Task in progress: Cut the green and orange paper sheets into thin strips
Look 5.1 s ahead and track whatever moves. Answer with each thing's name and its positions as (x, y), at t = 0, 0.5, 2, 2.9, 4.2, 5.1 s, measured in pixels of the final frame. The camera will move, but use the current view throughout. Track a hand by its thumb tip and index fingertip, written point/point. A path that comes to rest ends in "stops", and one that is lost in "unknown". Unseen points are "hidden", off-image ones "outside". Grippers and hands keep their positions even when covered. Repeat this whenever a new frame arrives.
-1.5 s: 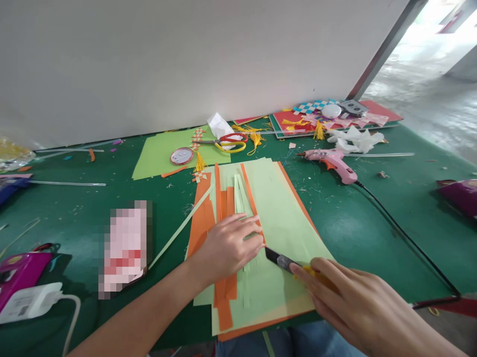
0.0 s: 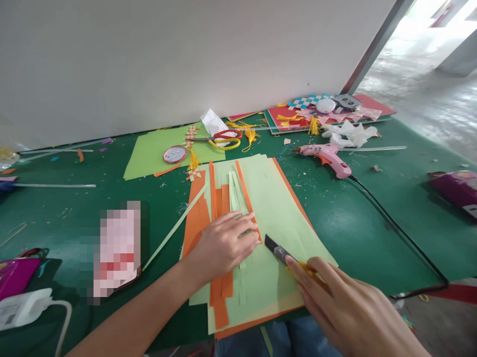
yellow utility knife: (301, 268) (308, 271) (299, 264) (301, 250) (296, 254) (297, 254)
right hand: (320, 290)/(292, 265) (324, 290)/(296, 268) (309, 280)/(286, 263) (311, 267)/(292, 251) (306, 268)/(281, 249) (305, 267)/(282, 249)

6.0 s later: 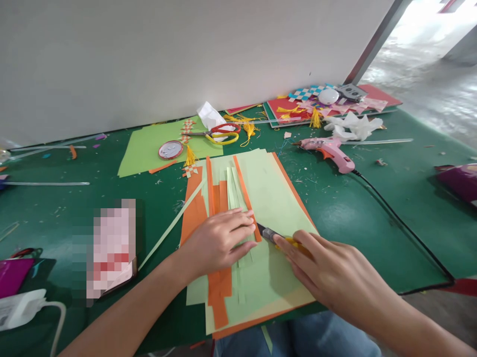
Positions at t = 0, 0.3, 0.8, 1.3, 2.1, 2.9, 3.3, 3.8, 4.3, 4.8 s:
yellow utility knife: (294, 245) (292, 241) (286, 232) (289, 236) (287, 230) (285, 227) (288, 232) (287, 231) (287, 230) (284, 224)
thin orange paper strip: (246, 195) (245, 195) (246, 195) (247, 198) (248, 198) (247, 201) (249, 205) stops
right hand: (302, 256)/(280, 238) (298, 252)/(277, 233) (292, 241)/(274, 223) (298, 246)/(275, 228) (291, 239)/(275, 224) (286, 235)/(272, 220) (291, 241)/(274, 224) (291, 240)/(274, 223) (290, 241)/(273, 224) (286, 232)/(272, 217)

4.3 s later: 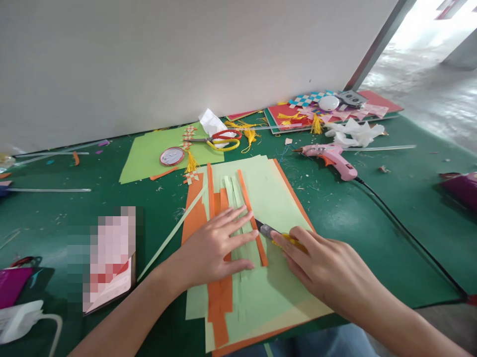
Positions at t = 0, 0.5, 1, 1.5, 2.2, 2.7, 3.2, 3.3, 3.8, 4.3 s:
yellow utility knife: (290, 240) (286, 233) (282, 225) (286, 233) (290, 246) (289, 243) (287, 241) (287, 240) (283, 231) (281, 223)
thin orange paper strip: (251, 214) (251, 215) (251, 216) (251, 216) (253, 232) stops
right hand: (293, 251)/(275, 233) (289, 242)/(274, 226) (285, 233)/(270, 216) (291, 243)/(274, 226) (299, 255)/(275, 237) (299, 254)/(277, 236) (292, 251)/(274, 234) (291, 251)/(273, 234) (285, 242)/(271, 227) (283, 231)/(268, 216)

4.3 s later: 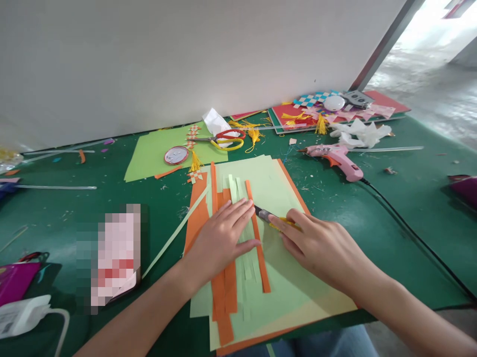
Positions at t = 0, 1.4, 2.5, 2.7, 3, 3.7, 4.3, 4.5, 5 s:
yellow utility knife: (285, 223) (290, 232) (283, 216) (282, 213) (281, 211) (281, 210) (280, 206) (279, 204) (277, 199)
thin orange paper strip: (257, 232) (263, 247) stops
left hand: (261, 243)/(257, 209) (266, 241)/(253, 213) (265, 240)/(255, 213) (265, 240)/(255, 212) (266, 241)/(255, 212) (262, 230)/(254, 205) stops
right hand: (288, 231)/(272, 216) (294, 242)/(276, 226) (284, 224)/(268, 208) (282, 220)/(268, 206) (282, 218)/(267, 204) (281, 219)/(266, 204) (279, 214)/(265, 201) (280, 211)/(266, 199) (278, 206)/(266, 195)

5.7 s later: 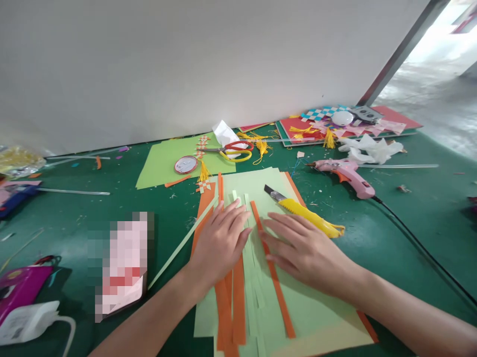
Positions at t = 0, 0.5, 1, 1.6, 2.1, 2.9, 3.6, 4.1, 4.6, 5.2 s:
thin orange paper strip: (271, 265) (268, 269) (258, 266) stops
thin orange paper strip: (221, 193) (221, 193) (221, 193) (220, 205) (217, 220) (273, 237) (280, 235) (291, 207) (307, 195) (273, 236)
thin orange paper strip: hidden hidden hidden hidden hidden hidden hidden hidden (259, 187) (256, 171)
left hand: (249, 228)/(253, 215) (255, 234)/(254, 212) (230, 217)/(233, 215) (222, 218)/(215, 225) (213, 221)/(215, 223) (258, 251)/(251, 256) (257, 249)/(263, 247) (275, 268)/(250, 283) (256, 240)/(240, 261) (247, 227)/(242, 230)
right hand: (272, 249)/(264, 235) (265, 264)/(256, 241) (271, 260)/(259, 235) (271, 262)/(257, 243) (273, 259)/(258, 246) (272, 241)/(280, 261) (277, 222)/(292, 243) (289, 214)/(290, 228) (299, 203)/(300, 217) (279, 232)/(268, 217)

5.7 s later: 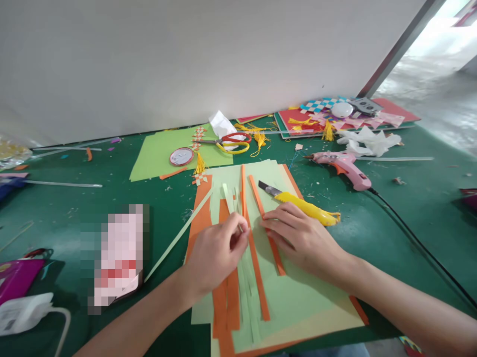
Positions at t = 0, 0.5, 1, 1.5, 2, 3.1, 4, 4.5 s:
yellow utility knife: (298, 203) (298, 203) (298, 203) (298, 203) (298, 203) (306, 222) (313, 253) (308, 260)
thin orange paper strip: (265, 223) (260, 215) (258, 212) (258, 213) (257, 208) (250, 200) stops
left hand: (246, 233)/(243, 237) (253, 237)/(258, 224) (260, 246)/(263, 247) (267, 261)/(269, 262) (271, 272)/(273, 263) (258, 247)/(266, 238) stops
right hand: (273, 230)/(261, 228) (269, 231)/(258, 221) (271, 229)/(258, 218) (273, 229)/(259, 223) (265, 210)/(253, 208) (309, 230)/(290, 218) (319, 264)/(296, 249) (314, 272)/(295, 255)

